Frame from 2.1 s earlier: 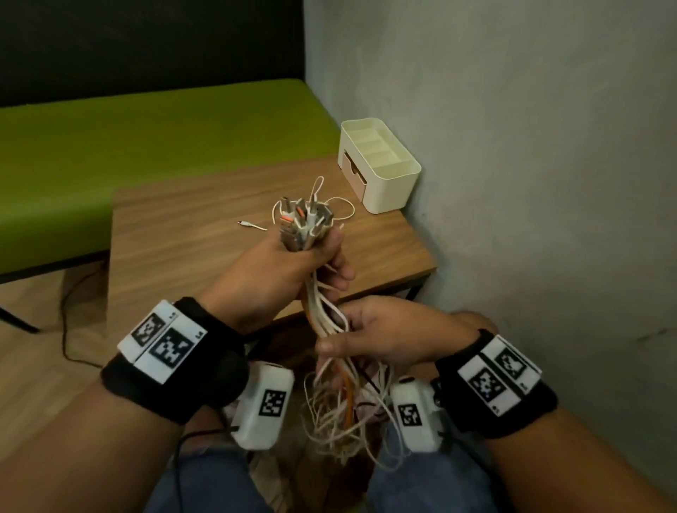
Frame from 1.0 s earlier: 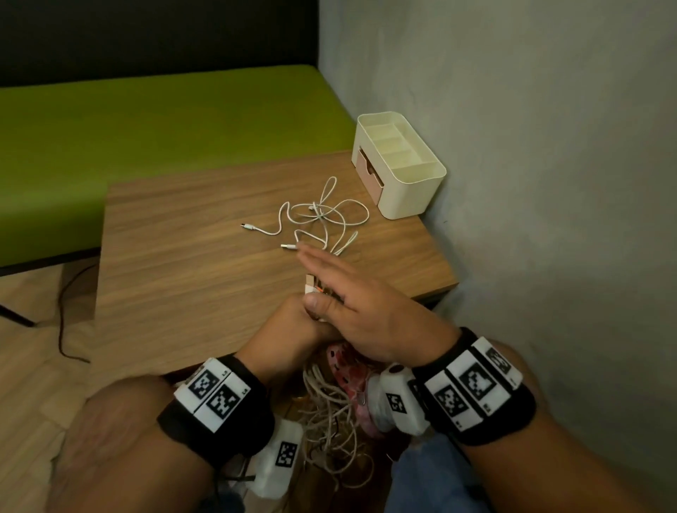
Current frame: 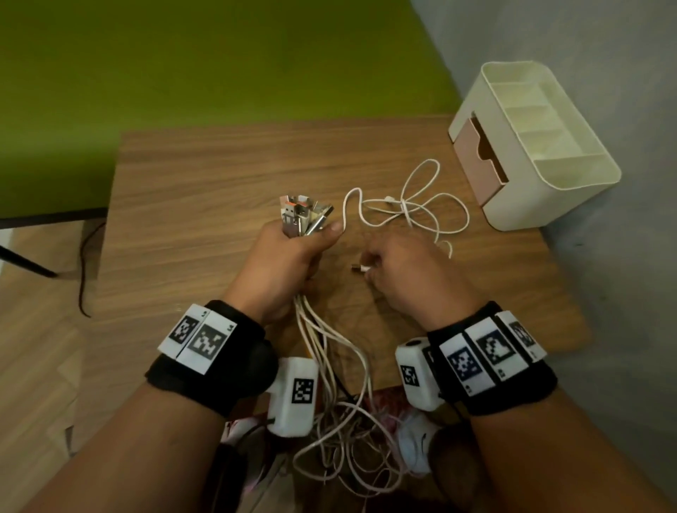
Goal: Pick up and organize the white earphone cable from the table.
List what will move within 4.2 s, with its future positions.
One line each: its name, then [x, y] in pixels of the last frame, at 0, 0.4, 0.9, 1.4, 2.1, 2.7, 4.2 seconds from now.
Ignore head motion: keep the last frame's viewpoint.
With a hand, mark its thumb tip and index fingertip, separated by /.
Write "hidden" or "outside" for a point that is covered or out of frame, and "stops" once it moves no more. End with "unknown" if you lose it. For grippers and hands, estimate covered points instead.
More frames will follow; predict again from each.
bundle of charging cables: [317, 341] [319, 327] [321, 322] [324, 321] [310, 320] [322, 317] [302, 306]
white USB cable: [379, 217] [363, 212] [362, 225] [346, 239] [364, 206] [351, 194] [349, 214]
left hand: [341, 227]/[312, 240] [360, 250]/[353, 242] [346, 216]/[323, 235] [345, 204]/[359, 217] [296, 168]/[314, 211] [301, 181]/[323, 216] [255, 162]/[284, 200]
right hand: [370, 263]/[360, 256] [376, 208]/[372, 194] [372, 203]/[369, 198] [340, 226]/[334, 207] [329, 272]/[335, 271] [308, 256]/[307, 249] [321, 270]/[318, 232]

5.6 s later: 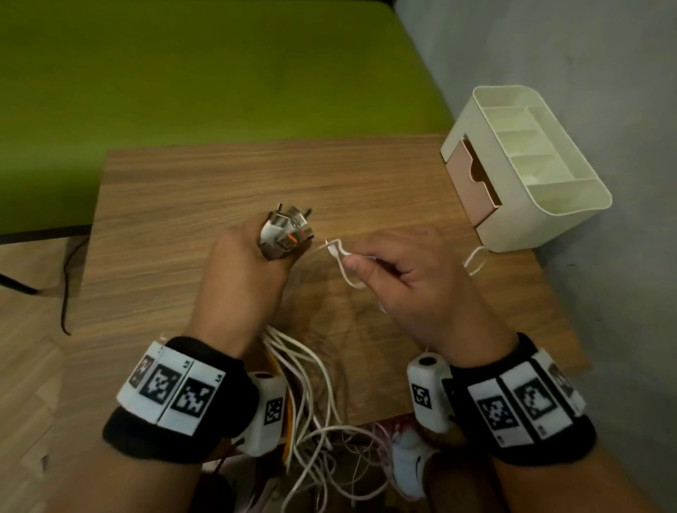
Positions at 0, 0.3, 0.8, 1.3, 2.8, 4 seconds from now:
bundle of charging cables: [296, 365] [311, 370] [278, 355] [311, 375] [293, 367] [283, 363]
white USB cable: [343, 264] [341, 278] [376, 195] [358, 258] [355, 223] [349, 265]
left hand: [305, 236]/[302, 230] [346, 251]/[349, 240] [267, 213]/[266, 226] [331, 248]/[344, 220] [293, 207]/[294, 228] [275, 204]/[283, 228]
right hand: [351, 251]/[348, 261] [343, 255]/[340, 257] [409, 216]/[406, 232] [357, 235]/[352, 228] [378, 223]/[380, 216] [366, 276]/[354, 284]

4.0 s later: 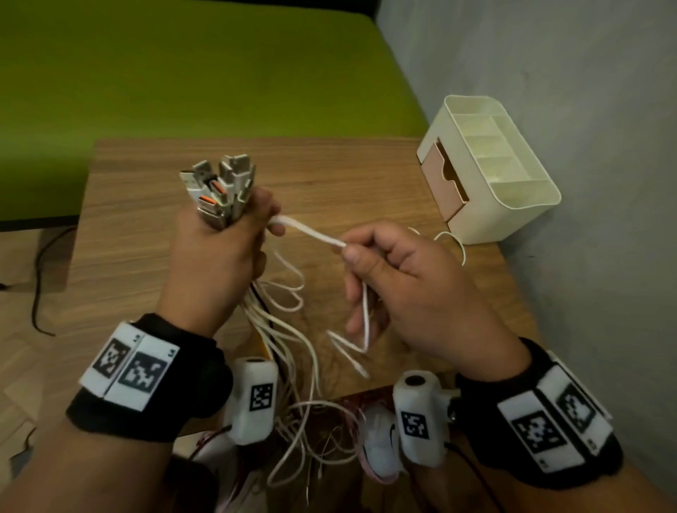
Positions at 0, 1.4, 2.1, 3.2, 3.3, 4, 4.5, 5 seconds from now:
bundle of charging cables: [273, 330] [334, 363] [337, 364] [336, 356] stops
white USB cable: [440, 240] [440, 240] [430, 256] [412, 267] stops
left hand: [268, 188]/[275, 209] [355, 258]/[342, 282] [360, 272]/[341, 279] [344, 242]/[334, 264] [343, 242]/[333, 263] [348, 246]/[339, 264] stops
right hand: [348, 251]/[337, 257] [402, 284]/[395, 274] [424, 268]/[415, 255] [414, 264]/[409, 254] [415, 304]/[413, 299] [424, 269]/[431, 269] [408, 277]/[427, 278] [423, 276]/[425, 288]

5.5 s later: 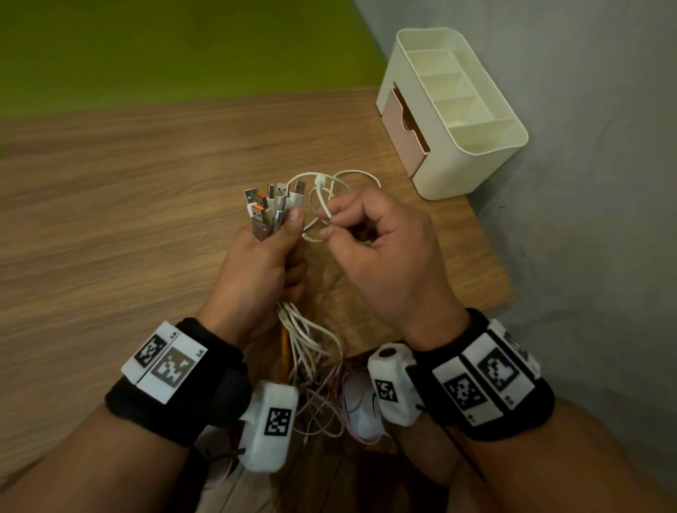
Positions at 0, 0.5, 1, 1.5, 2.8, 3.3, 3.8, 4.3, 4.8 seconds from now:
bundle of charging cables: [301, 333] [297, 327] [267, 298] [283, 332] [248, 327] [245, 326] [247, 314] [258, 308] [260, 314]
white USB cable: [330, 198] [341, 199] [323, 221] [343, 190] [320, 221] [331, 235] [299, 321] hidden hidden
left hand: [299, 211]/[291, 239] [314, 214]/[297, 234] [195, 160]/[226, 197] [328, 235]/[309, 244] [264, 212]/[267, 216] [256, 208]/[259, 198] [242, 187]/[247, 189] [232, 172]/[266, 209] [256, 184]/[245, 211]
right hand: [331, 226]/[335, 230] [307, 263]/[307, 263] [319, 260]/[343, 280] [325, 227]/[325, 225] [332, 228]/[335, 240] [332, 234]/[309, 250] [330, 278]/[318, 277] [289, 302]/[289, 304] [302, 263]/[308, 278]

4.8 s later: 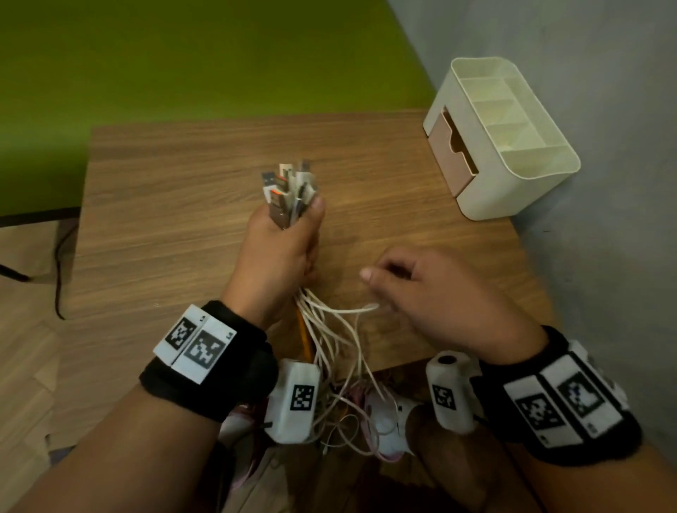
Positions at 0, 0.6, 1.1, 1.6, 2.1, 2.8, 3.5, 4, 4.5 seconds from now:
bundle of charging cables: [315, 317] [360, 354] [350, 345] [346, 345] [352, 347] [338, 334] [345, 337] stops
left hand: [320, 196]/[310, 220] [395, 281]/[401, 286] [407, 280]/[398, 260] [391, 286]/[391, 280] [398, 288]/[378, 281] [388, 276]/[371, 270] [386, 277]/[376, 269] [391, 260]/[379, 266] [381, 253]/[380, 273]
right hand: [359, 272]/[362, 286] [368, 246]/[344, 215] [378, 246]/[365, 199] [357, 251]/[346, 204] [364, 250]/[347, 219] [373, 245]/[366, 247] [362, 241]/[363, 239] [370, 236]/[370, 237] [368, 231]/[357, 200]

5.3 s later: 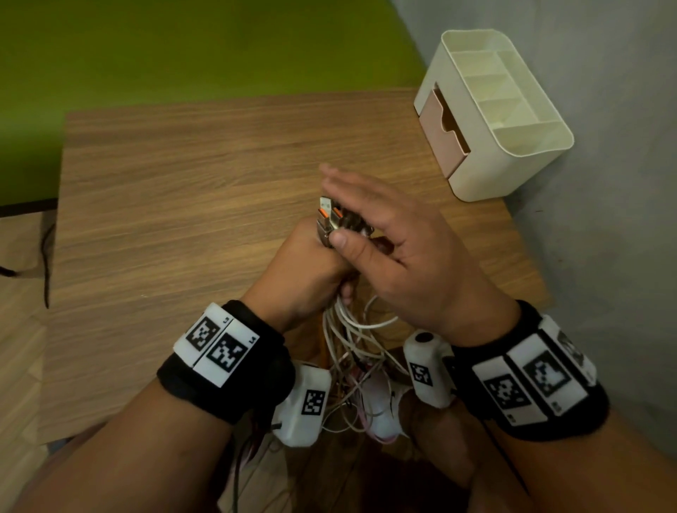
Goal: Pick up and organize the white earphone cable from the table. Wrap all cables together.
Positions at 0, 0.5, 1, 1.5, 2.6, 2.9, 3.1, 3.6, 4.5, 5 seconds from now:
bundle of charging cables: [346, 328] [354, 342] hidden hidden [244, 249] [258, 233] [259, 230] [251, 184] [265, 162] [258, 172]
left hand: [370, 248]/[368, 264] [427, 200]/[383, 252] unknown
right hand: [340, 229]/[327, 184] [279, 374]/[286, 292] outside outside [335, 275]/[410, 147] [315, 341]/[323, 270] [358, 279]/[339, 263] [364, 199]/[328, 142] [269, 199]/[251, 137] [291, 152]/[274, 104]

